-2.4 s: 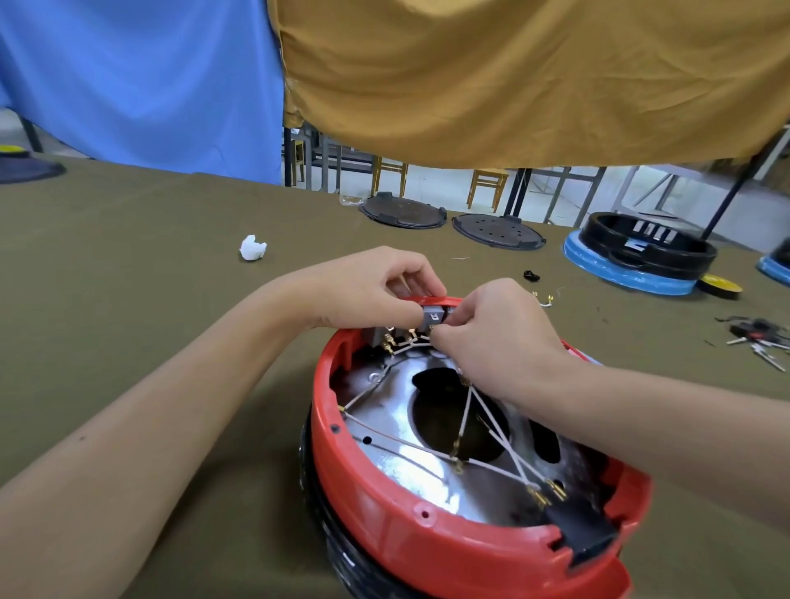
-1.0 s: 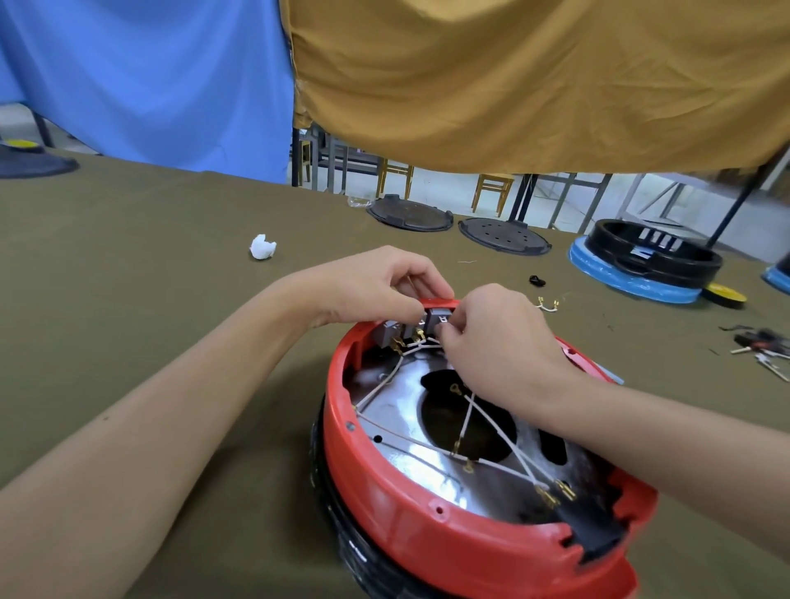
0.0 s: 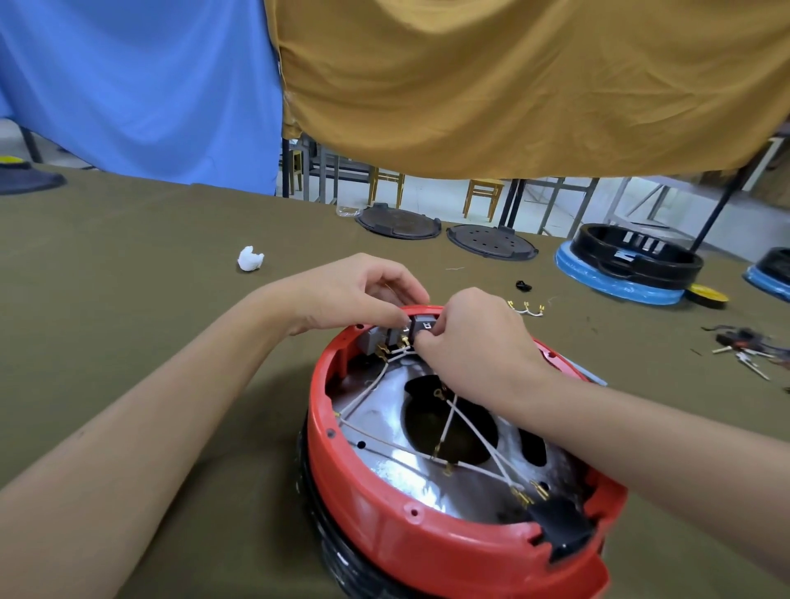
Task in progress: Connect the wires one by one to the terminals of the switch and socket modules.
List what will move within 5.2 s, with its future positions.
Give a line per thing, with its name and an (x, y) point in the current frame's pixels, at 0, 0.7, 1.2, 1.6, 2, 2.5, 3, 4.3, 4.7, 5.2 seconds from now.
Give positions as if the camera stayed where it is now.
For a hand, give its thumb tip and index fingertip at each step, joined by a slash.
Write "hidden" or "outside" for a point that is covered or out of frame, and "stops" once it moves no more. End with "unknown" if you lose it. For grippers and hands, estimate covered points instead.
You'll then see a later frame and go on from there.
red round cooker housing with switches: (459, 453) (459, 440) (448, 416) (447, 407) (443, 405) (456, 394) stops
white jumper wire with brass terminals: (526, 310) (526, 310) (526, 310) (512, 308) (540, 220) (460, 237) (450, 213) (477, 219) (476, 231) (477, 253)
left hand: (403, 321)/(424, 305) (408, 310)/(424, 290) (397, 302)/(412, 283) (394, 306)/(426, 291) (402, 299)/(426, 288) (437, 249)/(446, 241) (408, 218)/(429, 219) (423, 228)/(433, 227) (411, 243)/(421, 237) (424, 260)/(430, 260)
right hand: (425, 329)/(451, 345) (463, 307)/(470, 327) (540, 263)/(533, 269) (515, 312)/(520, 310) (533, 244)/(537, 251) (461, 273)/(467, 262) (478, 263)/(468, 224) (492, 235)/(476, 236) (490, 243)/(482, 249) (458, 270)/(461, 229)

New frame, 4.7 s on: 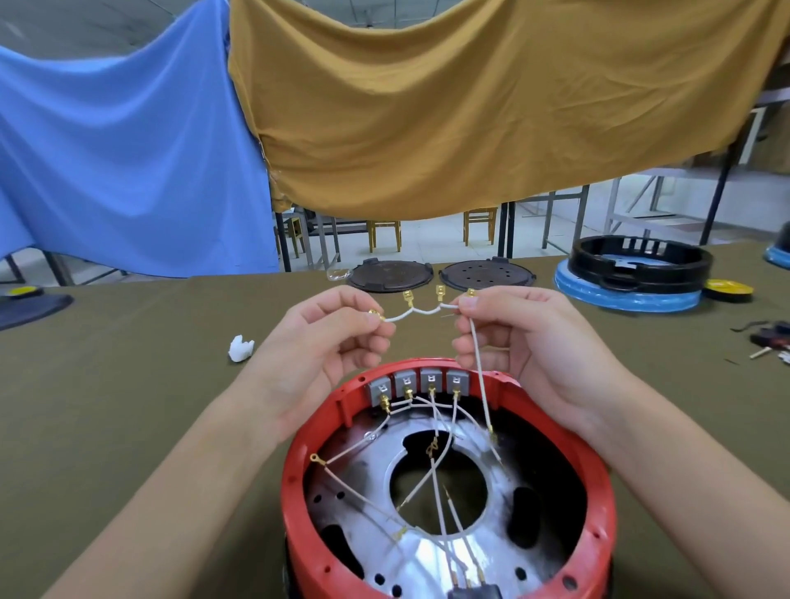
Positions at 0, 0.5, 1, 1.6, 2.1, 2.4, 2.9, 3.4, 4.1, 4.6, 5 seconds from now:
red round cooker housing with switches: (446, 492) (446, 492) (446, 492) (446, 492) (449, 508) stops
white jumper wire with brass terminals: (430, 310) (438, 330) (428, 353) (452, 359) (427, 369) (425, 384) (429, 383) (427, 384) (425, 385) (419, 384) (406, 393)
left hand: (376, 323)/(382, 318) (392, 339)/(399, 337) (398, 346)/(408, 347) (399, 355)/(403, 356) (375, 388)/(394, 364) (379, 389)/(393, 365) (381, 395)/(395, 367) (382, 397)/(393, 365) (382, 397)/(395, 367) (383, 398)/(395, 370) (383, 399)/(397, 358)
right hand: (458, 307)/(452, 314) (432, 340)/(425, 298) (419, 353)/(413, 354) (404, 364)/(407, 365) (389, 380)/(396, 390) (395, 391)/(406, 402) (393, 392)/(405, 401) (389, 396)/(400, 404) (383, 399)/(393, 402) (378, 399)/(392, 403) (386, 412)/(384, 383)

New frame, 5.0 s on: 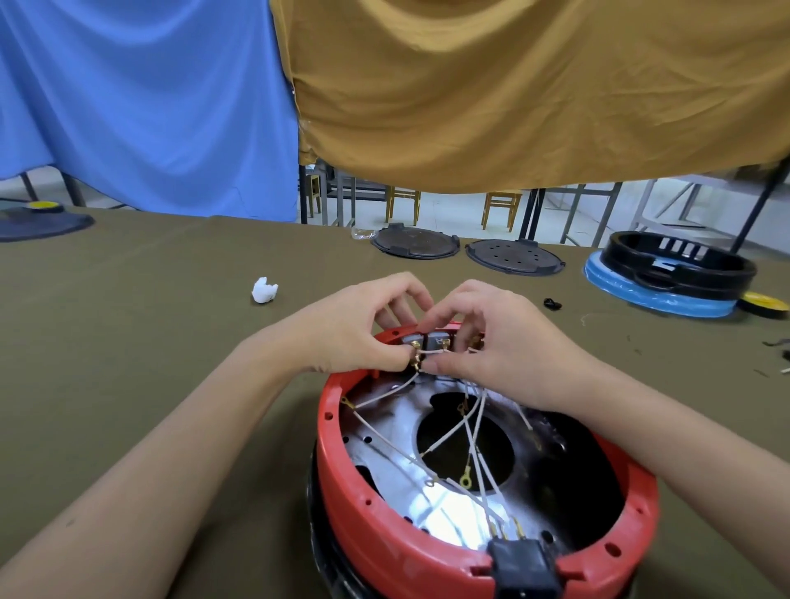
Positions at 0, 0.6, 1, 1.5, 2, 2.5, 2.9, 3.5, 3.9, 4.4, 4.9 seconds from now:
white jumper wire with brass terminals: (442, 351) (450, 349) (461, 348) (460, 350) (464, 350) (463, 354) stops
left hand: (417, 354)/(435, 316) (437, 361)/(434, 355) (452, 362)/(446, 358) (442, 363)/(434, 365) (447, 363)/(444, 357) (442, 364)/(439, 363) (441, 365)/(439, 363) (428, 357)/(438, 357) (428, 367)/(434, 365) (432, 364)/(435, 365) (433, 362)/(434, 362)
right hand: (419, 366)/(421, 338) (439, 355)/(446, 347) (438, 359)/(443, 349) (436, 359)/(444, 344) (441, 362)/(445, 352) (441, 361)/(452, 354) (440, 363)/(448, 355) (445, 368)/(448, 354) (443, 372)/(446, 359) (443, 364)/(444, 357) (442, 359)/(446, 347)

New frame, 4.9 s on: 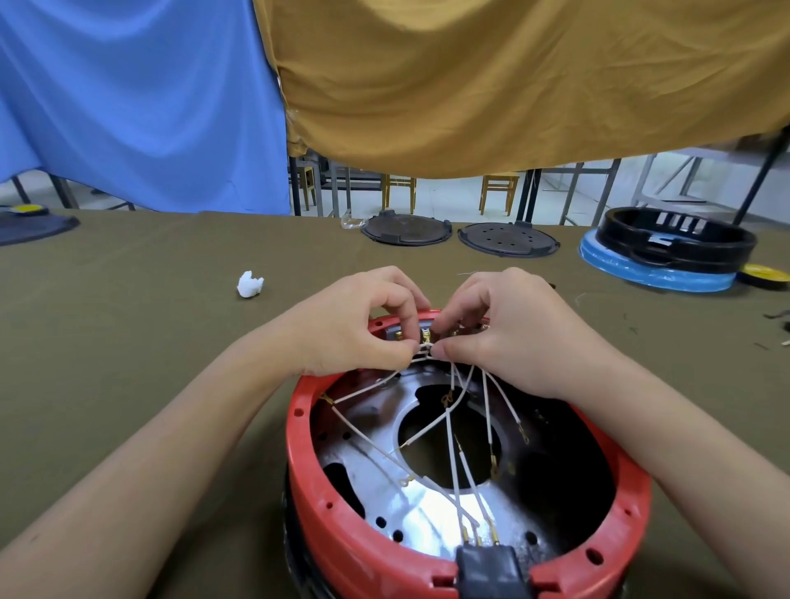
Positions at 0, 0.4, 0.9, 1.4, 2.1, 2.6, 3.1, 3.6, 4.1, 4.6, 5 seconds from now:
white jumper wire with brass terminals: (441, 341) (442, 340) (443, 342) (446, 343) (454, 336) (456, 332) (456, 343) (454, 344) (453, 343) (451, 347) (448, 351)
left hand: (415, 350)/(416, 350) (426, 343)/(435, 310) (431, 341)/(439, 294) (437, 350)/(449, 346) (446, 348)/(450, 349) (441, 349)/(446, 351) (440, 353)/(470, 334) (441, 354)/(461, 333) (442, 348)/(445, 351) (439, 353)/(448, 355) (445, 357)/(445, 357)
right hand: (424, 346)/(428, 334) (424, 339)/(425, 324) (425, 346)/(426, 304) (452, 355)/(468, 346) (458, 328)/(454, 334) (462, 321)/(457, 324) (466, 347)/(463, 342) (467, 358)/(465, 351) (455, 344)/(456, 348) (448, 355)/(460, 350) (452, 359)/(457, 359)

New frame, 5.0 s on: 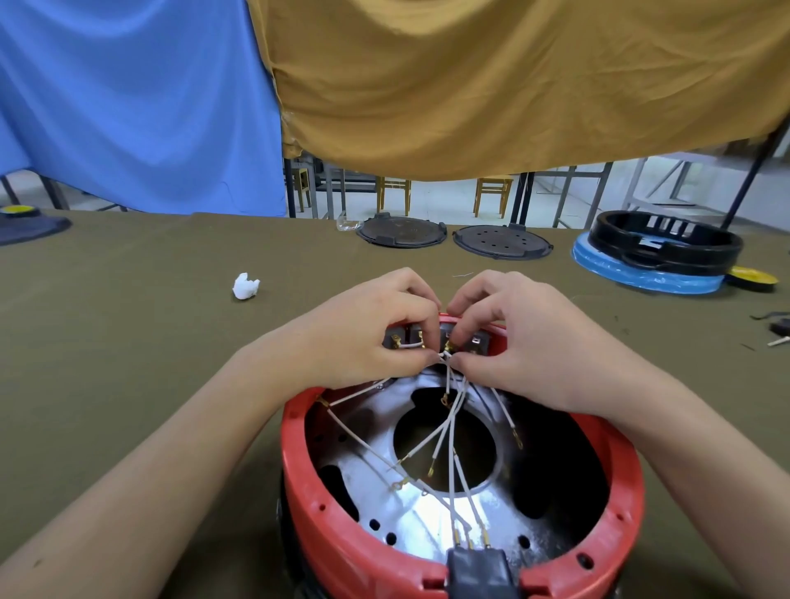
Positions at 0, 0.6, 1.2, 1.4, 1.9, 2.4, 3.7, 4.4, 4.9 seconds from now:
red round cooker housing with switches: (458, 461) (458, 461) (458, 461) (458, 461) (458, 461) (459, 463) (442, 453) stops
white jumper wire with brass terminals: (444, 352) (443, 350) (443, 348) (443, 348) (444, 346) (442, 348) (433, 342) stops
left hand: (441, 358)/(442, 358) (438, 357)/(440, 358) (436, 352)/(444, 346) (439, 348)/(446, 326) (439, 345)/(444, 325) (436, 344)/(455, 315) (429, 344)/(434, 346) stops
right hand: (448, 360)/(453, 360) (450, 353)/(442, 357) (451, 345)/(448, 320) (447, 346)/(441, 319) (443, 335)/(443, 328) (446, 346)/(438, 302) (444, 340)/(449, 347) (439, 336)/(449, 330) (439, 334)/(450, 327)

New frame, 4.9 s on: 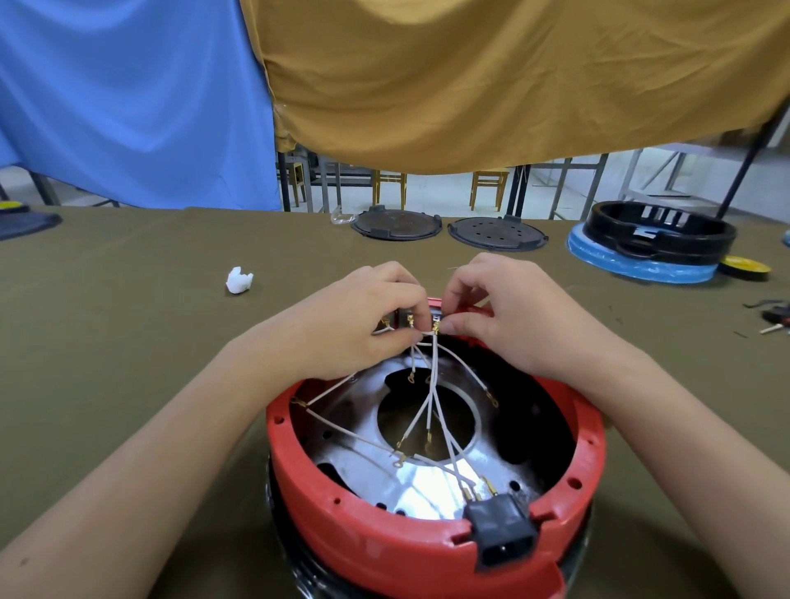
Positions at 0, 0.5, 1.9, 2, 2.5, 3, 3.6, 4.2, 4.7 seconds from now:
white jumper wire with brass terminals: (427, 331) (427, 332) (417, 325) (417, 324) (413, 325) (412, 323) (404, 326) (396, 330) (383, 329)
left hand: (423, 337)/(430, 338) (424, 334)/(429, 339) (422, 328)/(423, 295) (423, 325)/(423, 298) (415, 335)/(418, 297) (415, 330)/(416, 299) (398, 326)/(406, 303) (376, 335)/(400, 310) (376, 327)/(391, 310)
right hand: (433, 325)/(443, 317) (432, 325)/(445, 320) (415, 320)/(424, 312) (417, 320)/(424, 310) (412, 323)/(417, 309) (408, 322)/(404, 303) (398, 323)/(396, 301) (400, 326)/(390, 298) (391, 329)/(398, 325)

